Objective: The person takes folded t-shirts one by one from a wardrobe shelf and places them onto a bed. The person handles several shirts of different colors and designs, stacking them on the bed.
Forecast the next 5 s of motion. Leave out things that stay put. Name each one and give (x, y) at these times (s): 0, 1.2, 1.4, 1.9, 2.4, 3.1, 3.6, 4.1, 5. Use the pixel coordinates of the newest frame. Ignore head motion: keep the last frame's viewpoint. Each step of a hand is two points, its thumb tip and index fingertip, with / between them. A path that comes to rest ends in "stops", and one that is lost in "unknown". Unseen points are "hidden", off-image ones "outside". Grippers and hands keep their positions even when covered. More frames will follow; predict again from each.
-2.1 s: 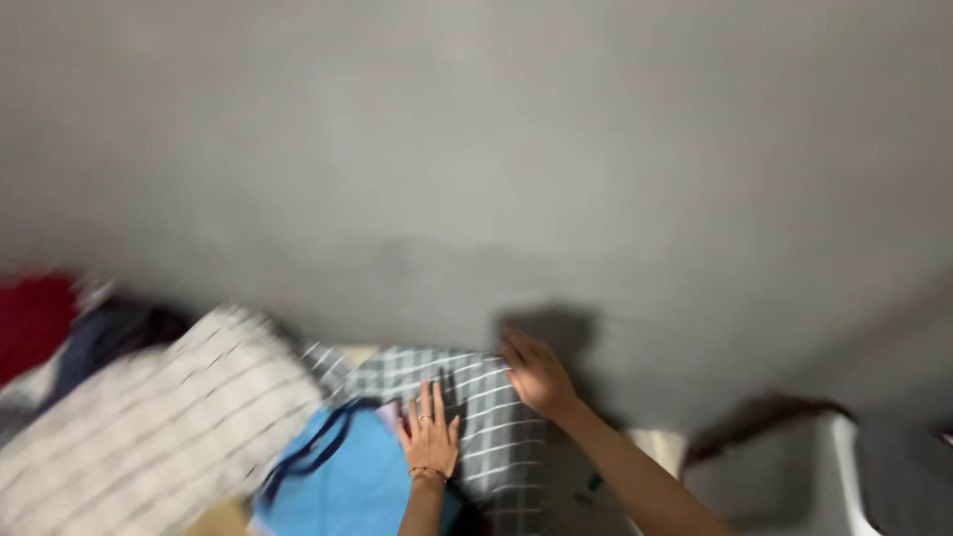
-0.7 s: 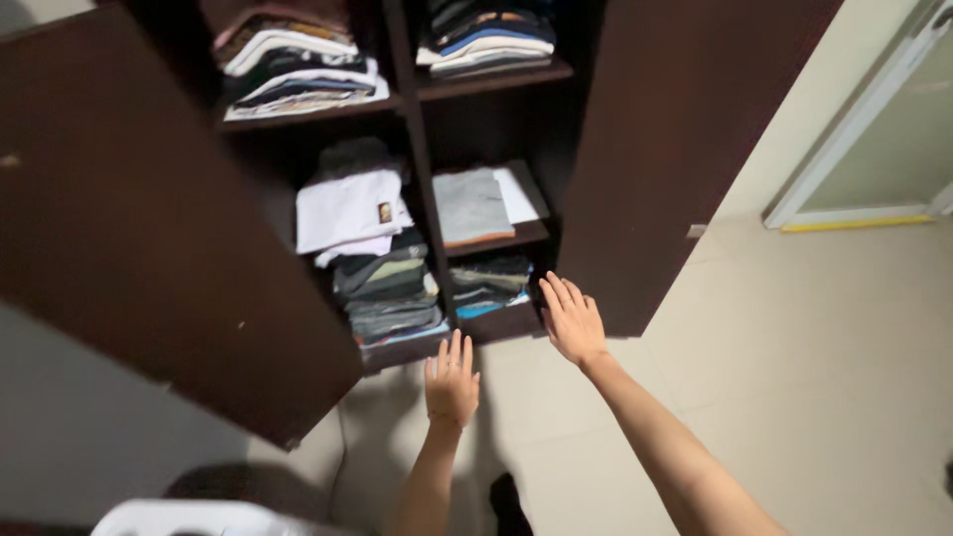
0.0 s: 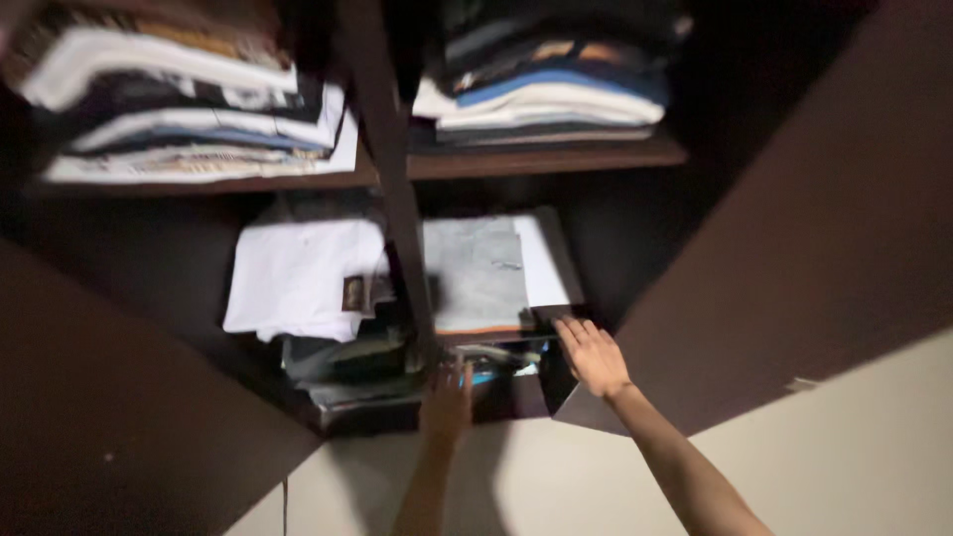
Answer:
gray polo shirt: (475, 272) (492, 264) (505, 313) (510, 336) (542, 402) outside outside hidden hidden
left hand: (462, 391)/(465, 361) (501, 374)/(489, 336) (489, 390)/(471, 357) (504, 361)/(470, 325) (526, 395)/(479, 347) outside/(382, 505) outside unknown
right hand: (572, 354)/(560, 319) (534, 317)/(526, 306) (539, 387)/(528, 375) (551, 393)/(547, 386) (593, 378)/(552, 386) (524, 392)/(488, 434) outside unknown

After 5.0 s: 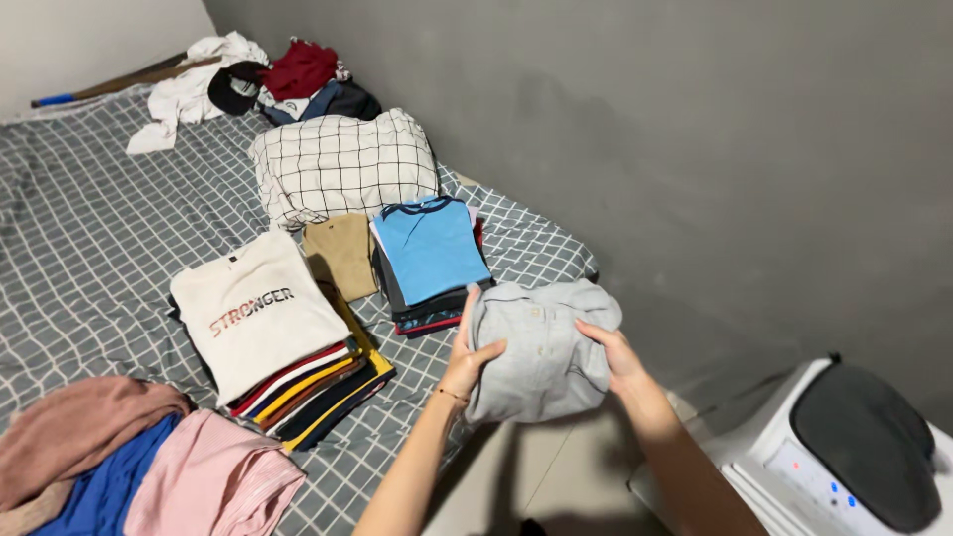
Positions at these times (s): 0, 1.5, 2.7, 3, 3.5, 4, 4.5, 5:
gray polo shirt: (539, 350) (436, 215) (435, 195) hidden hidden hidden hidden hidden
left hand: (507, 344)/(479, 286) (425, 251)/(405, 258) (536, 237)/(527, 199) (665, 284)/(687, 241) outside outside outside outside
right hand: (580, 320)/(565, 307) (481, 244)/(489, 252) (581, 216)/(597, 188) (740, 321)/(791, 299) outside outside outside outside

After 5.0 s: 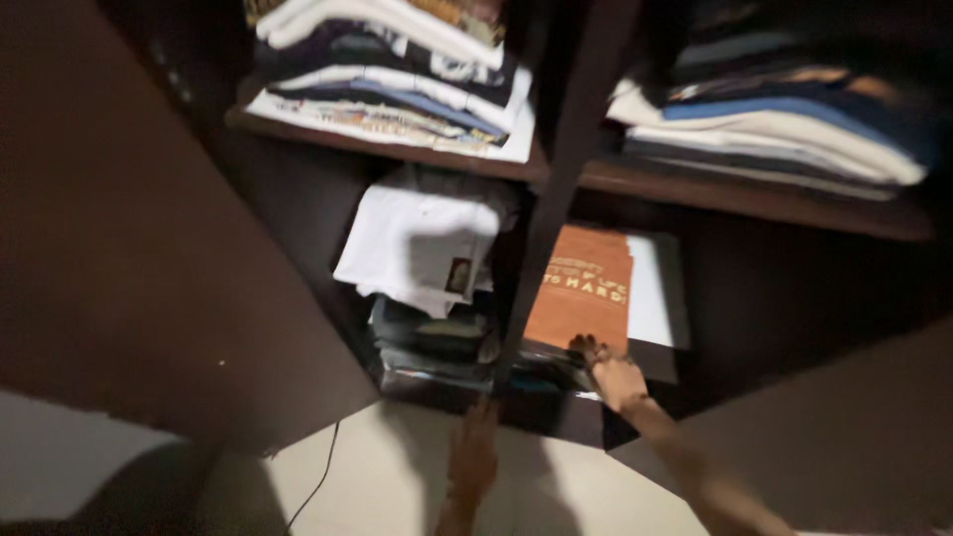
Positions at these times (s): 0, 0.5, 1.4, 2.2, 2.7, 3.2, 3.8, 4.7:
rust t-shirt with slogan print: (582, 287) (584, 289) (612, 301) (601, 327) (604, 405) (546, 498) outside hidden
left hand: (486, 447)/(491, 404) (510, 482)/(499, 440) (578, 398)/(549, 390) (597, 357)/(574, 342) (577, 425)/(561, 408) (477, 487)/(466, 445) outside unknown
right hand: (599, 373)/(591, 343) (585, 349)/(589, 346) (655, 344)/(650, 326) (665, 365)/(660, 343) (683, 428)/(663, 415) (608, 444)/(604, 395) outside unknown

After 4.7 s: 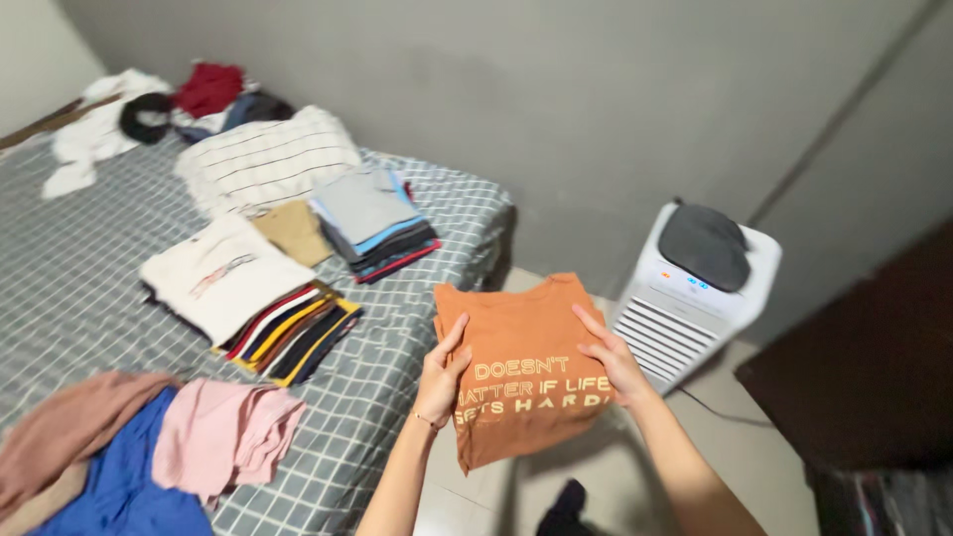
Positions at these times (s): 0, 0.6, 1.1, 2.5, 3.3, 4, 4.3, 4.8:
rust t-shirt with slogan print: (526, 369) (440, 300) (413, 234) (344, 185) (339, 201) stops
left hand: (473, 350)/(468, 315) (388, 298)/(376, 272) (365, 226)/(356, 206) (324, 210)/(323, 220) (383, 192)/(370, 170) (543, 234)/(561, 207) (606, 323)/(637, 298) (711, 534)/outside
right hand: (580, 348)/(573, 307) (484, 259)/(470, 247) (447, 202)/(438, 193) (391, 194)/(393, 202) (440, 164)/(445, 151) (596, 247)/(620, 226) (656, 382)/(696, 367) outside

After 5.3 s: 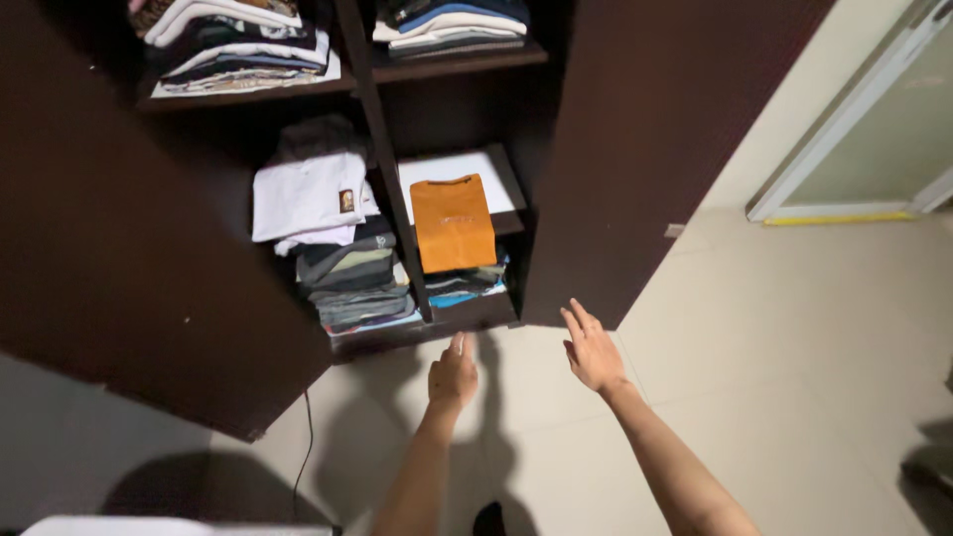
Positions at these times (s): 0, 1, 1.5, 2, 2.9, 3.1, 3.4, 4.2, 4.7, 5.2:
mustard orange t-shirt with small logo: (453, 223) (466, 211) (479, 239) (447, 286) outside outside outside hidden hidden hidden
left hand: (471, 369)/(465, 338) (452, 242)/(443, 233) (450, 264)/(443, 248) (418, 328)/(393, 307) outside outside outside unknown
right hand: (568, 347)/(566, 313) (493, 214)/(511, 205) (503, 242)/(487, 229) (463, 270)/(436, 256) outside outside outside unknown

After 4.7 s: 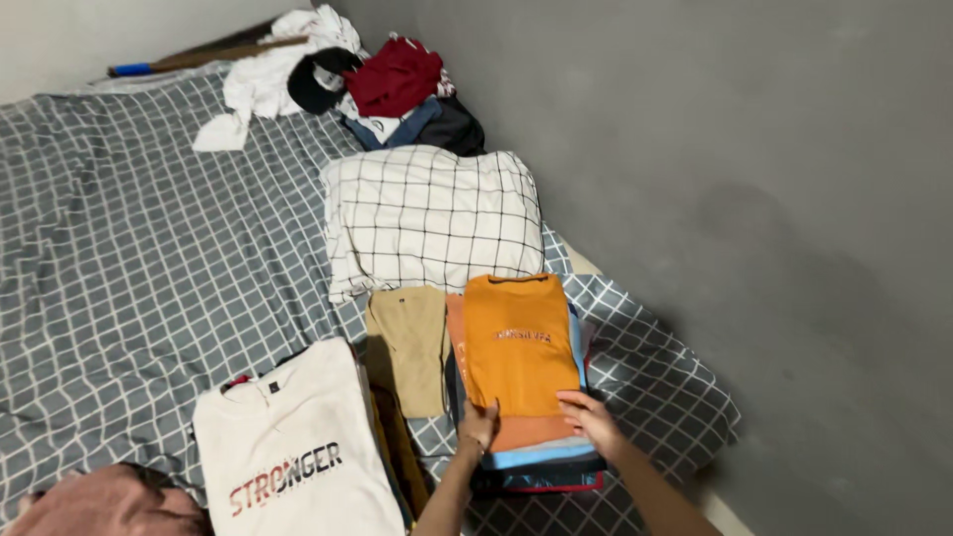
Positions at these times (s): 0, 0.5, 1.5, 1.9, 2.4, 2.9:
mustard orange t-shirt with small logo: (521, 344) (524, 348) (513, 400) (513, 400) hidden hidden
left hand: (497, 400)/(474, 396) (481, 412)/(484, 422) (514, 394)/(492, 359) (647, 449)/(669, 402) outside outside
right hand: (562, 405)/(556, 394) (588, 395)/(576, 384) (617, 395)/(617, 358) (770, 508)/(799, 480) outside unknown

